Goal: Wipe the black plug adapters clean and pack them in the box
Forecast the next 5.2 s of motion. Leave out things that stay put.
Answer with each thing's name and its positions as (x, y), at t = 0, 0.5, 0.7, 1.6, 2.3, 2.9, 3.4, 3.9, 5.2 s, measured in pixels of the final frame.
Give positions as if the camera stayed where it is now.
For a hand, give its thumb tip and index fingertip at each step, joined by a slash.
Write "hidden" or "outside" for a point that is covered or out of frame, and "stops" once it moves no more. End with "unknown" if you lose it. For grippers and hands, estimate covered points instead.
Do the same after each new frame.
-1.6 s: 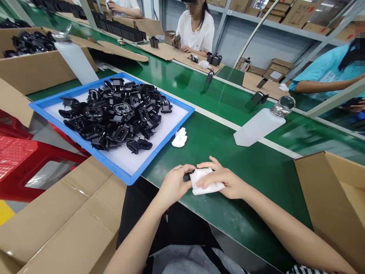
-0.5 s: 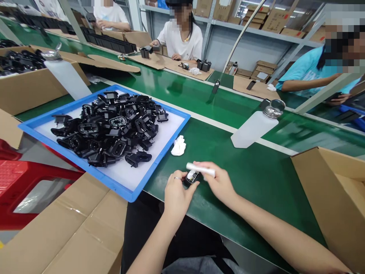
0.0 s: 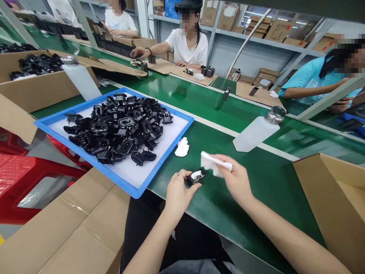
folded white wipe: (215, 164) (211, 171) (204, 176) (216, 163) (219, 160) stops
black two-pin plug cap: (148, 156) (148, 156) (148, 156) (145, 158) (188, 173) (193, 176) (194, 174) (198, 173) (200, 171)
left hand: (197, 183)/(192, 177) (197, 184)/(192, 178) (198, 184)/(192, 178) (150, 171)/(153, 161) (187, 180)/(183, 173) (195, 185)/(190, 168) (195, 180)/(193, 169) (193, 180)/(192, 176) (197, 188)/(199, 175)
right hand: (215, 168)/(205, 162) (214, 171)/(201, 166) (213, 172)/(200, 168) (216, 156)/(212, 156) (208, 181)/(195, 162) (198, 176)/(196, 175) (197, 178)/(195, 173) (198, 180)/(197, 174) (199, 181)/(200, 177)

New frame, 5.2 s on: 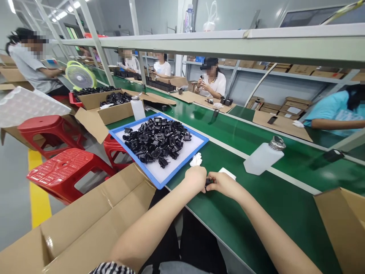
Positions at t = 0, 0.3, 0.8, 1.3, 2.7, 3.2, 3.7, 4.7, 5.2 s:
black adapter body: (209, 183) (204, 185) (207, 190) (198, 203) outside hidden hidden hidden hidden
black two-pin plug cap: (209, 180) (204, 180) (209, 177) (202, 188) outside hidden hidden hidden hidden
left hand: (204, 191)/(207, 182) (203, 190)/(201, 176) (204, 184)/(205, 178) (191, 195)/(199, 187) (222, 208)/(219, 206) (221, 212)/(219, 209) (222, 210)/(221, 213) unknown
right hand: (207, 187)/(208, 183) (206, 186)/(206, 181) (200, 205)/(210, 184) (192, 208)/(207, 204) outside unknown

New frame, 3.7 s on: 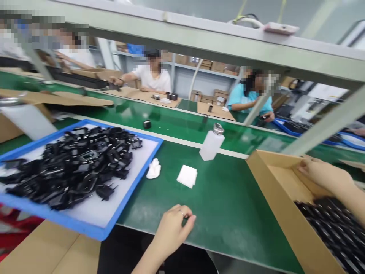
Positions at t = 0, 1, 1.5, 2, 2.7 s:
right hand: (281, 157)/(282, 163) (157, 127)/(158, 127) unknown

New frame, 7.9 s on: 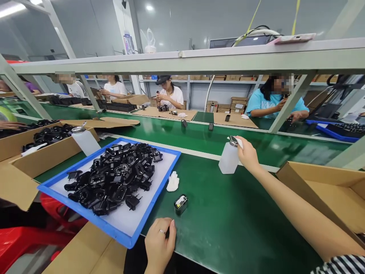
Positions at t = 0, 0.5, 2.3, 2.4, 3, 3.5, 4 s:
folded white wipe: (239, 142) (244, 135) (240, 138) (242, 136) (246, 135) stops
left hand: (172, 221)/(174, 224) (172, 222)/(174, 224) (204, 201)/(198, 201) (225, 183)/(216, 177) (243, 142)/(234, 138) (241, 144)/(233, 139) (241, 142)/(231, 137)
right hand: (240, 144)/(233, 137) (246, 132)/(241, 132) (243, 140)/(239, 132) (244, 139)/(240, 132) (250, 136)/(244, 133) stops

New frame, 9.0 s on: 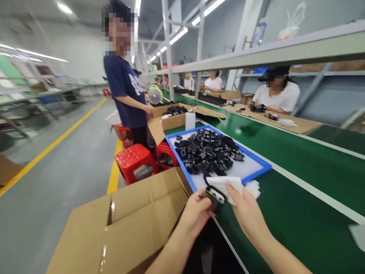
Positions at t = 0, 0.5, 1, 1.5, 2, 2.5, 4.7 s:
folded white wipe: (226, 186) (216, 185) (235, 190) (216, 194) (222, 200) (281, 199) (286, 204)
black adapter body: (214, 198) (210, 199) (201, 189) (203, 192) (208, 189) (229, 212) (245, 224)
left hand: (214, 203)/(215, 195) (207, 198)/(209, 191) (200, 194)/(193, 181) (206, 197)/(202, 185) (208, 190)/(208, 180) (231, 220)/(231, 202) (250, 233)/(244, 204)
right hand: (228, 186)/(220, 179) (220, 186)/(210, 181) (235, 185)/(227, 179) (214, 197)/(209, 181) (219, 213)/(212, 191) (278, 190)/(274, 193) (250, 219)/(243, 214)

